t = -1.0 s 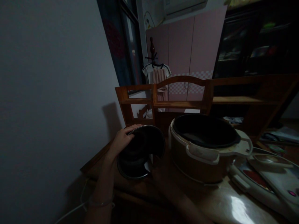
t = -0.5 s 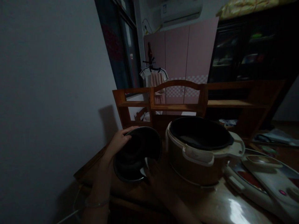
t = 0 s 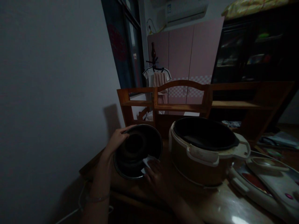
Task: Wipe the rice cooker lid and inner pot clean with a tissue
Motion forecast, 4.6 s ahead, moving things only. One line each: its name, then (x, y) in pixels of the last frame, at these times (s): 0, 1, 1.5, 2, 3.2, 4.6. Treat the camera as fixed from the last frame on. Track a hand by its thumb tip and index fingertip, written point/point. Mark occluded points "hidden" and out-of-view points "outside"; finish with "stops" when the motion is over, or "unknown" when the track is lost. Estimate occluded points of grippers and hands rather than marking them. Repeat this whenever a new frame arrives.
black inner pot: (138, 151) (143, 153) (143, 153) (143, 153) (142, 153) (132, 161)
white tissue: (147, 164) (146, 167) (151, 159) (146, 164) (137, 170) (117, 181)
left hand: (129, 137)/(136, 126) (140, 135)/(146, 127) (138, 135)/(145, 127) (139, 135)/(146, 127) (137, 136)/(145, 127) (137, 139)/(145, 133)
right hand: (147, 175)/(144, 167) (149, 174)/(144, 166) (153, 165)/(149, 153) (147, 169)/(143, 167) (139, 176)/(135, 173) (121, 197)/(113, 179)

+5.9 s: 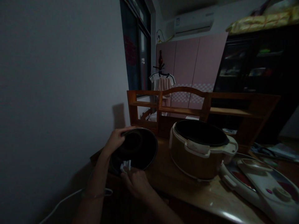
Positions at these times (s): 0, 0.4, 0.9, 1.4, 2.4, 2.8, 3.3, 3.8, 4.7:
black inner pot: (134, 151) (137, 149) (140, 147) stops
white tissue: (126, 166) (142, 161) (142, 161) (138, 162) (135, 163) (137, 162) (142, 162) (133, 162) (146, 159)
left hand: (128, 136)/(137, 128) (135, 132)/(141, 126) (143, 131)/(149, 126) (145, 130)/(152, 126) (142, 129)/(148, 124) (141, 129)/(147, 124) (143, 130)/(150, 125) (142, 130)/(149, 125) (140, 131)/(148, 126)
right hand: (124, 175)/(124, 170) (137, 171)/(140, 161) (139, 171)/(140, 162) (131, 174)/(137, 161) (130, 177)/(134, 162) (130, 176)/(137, 161) (136, 173)/(142, 159) (130, 175)/(131, 161) (143, 172)/(145, 157)

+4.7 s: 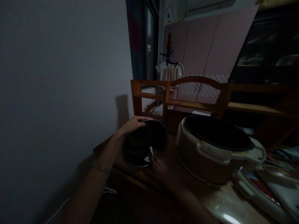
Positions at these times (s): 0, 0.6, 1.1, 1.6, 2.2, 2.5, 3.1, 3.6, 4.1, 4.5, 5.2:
white tissue: (149, 156) (146, 159) (135, 162) (129, 158) (131, 158) (139, 161) (141, 163) (144, 163) (153, 158) (155, 155) (156, 155)
left hand: (144, 126)/(153, 120) (147, 125)/(155, 120) (143, 125)/(153, 121) (139, 125)/(142, 113) (127, 133)/(132, 122) (129, 134)/(135, 122) (137, 136)/(145, 124) (133, 136)/(139, 124) (132, 136)/(139, 124) (132, 137)/(139, 124) (134, 136)/(142, 124)
right hand: (146, 169)/(148, 153) (150, 164)/(146, 154) (138, 172)/(133, 161) (134, 173)/(127, 156) (125, 177)/(128, 158) (132, 178)/(138, 160) (136, 179)/(141, 159) (140, 181)/(142, 162) (148, 172)/(153, 153) (151, 166)/(155, 151) (151, 166)/(157, 151)

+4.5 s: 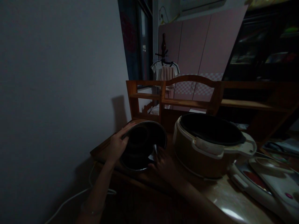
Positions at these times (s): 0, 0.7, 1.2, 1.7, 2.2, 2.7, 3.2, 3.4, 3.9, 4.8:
white tissue: (153, 154) (154, 154) (153, 154) (153, 155) (153, 156) (152, 155) (140, 161) (134, 160) (135, 160) (151, 157)
left hand: (129, 137)/(135, 125) (131, 136)/(138, 124) (132, 135)/(140, 124) (133, 135)/(140, 123) (132, 135)/(140, 123) (133, 134)/(141, 123) (133, 134)/(141, 123) (134, 134)/(141, 123) (131, 135)/(138, 122) (131, 135)/(139, 123)
right hand: (149, 165)/(153, 150) (149, 165)/(154, 150) (149, 166)/(154, 149) (149, 167)/(154, 150) (149, 167)/(153, 150) (148, 168)/(153, 151) (135, 174)/(138, 161) (130, 172)/(132, 160) (131, 176)/(132, 162) (151, 171)/(151, 155)

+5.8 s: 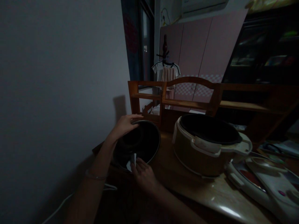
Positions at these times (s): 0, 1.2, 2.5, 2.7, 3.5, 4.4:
black inner pot: (137, 146) (142, 142) (144, 141) stops
white tissue: (131, 163) (147, 157) (154, 146) (154, 146) (144, 152) (149, 154)
left hand: (139, 124)/(144, 117) (132, 134)/(136, 123) (135, 131)/(141, 121) (136, 130)/(142, 120) (137, 128)/(142, 119) (139, 129)/(144, 121)
right hand: (133, 173)/(130, 164) (146, 168)/(146, 154) (155, 150)/(153, 142) (154, 150)/(153, 142) (148, 154)/(145, 156) (152, 161)/(155, 162)

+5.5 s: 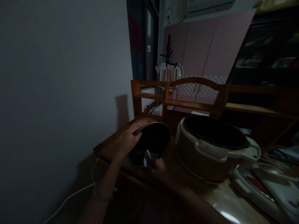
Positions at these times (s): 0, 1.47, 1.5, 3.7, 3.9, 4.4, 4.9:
white tissue: (147, 159) (152, 156) (153, 156) (155, 156) (159, 149) (160, 146) (157, 150)
right hand: (150, 165)/(149, 165) (156, 165)/(154, 157) (156, 164)/(154, 157) (158, 161)/(154, 150) (161, 155)/(157, 144) (161, 151)/(158, 142) (158, 156)/(155, 148)

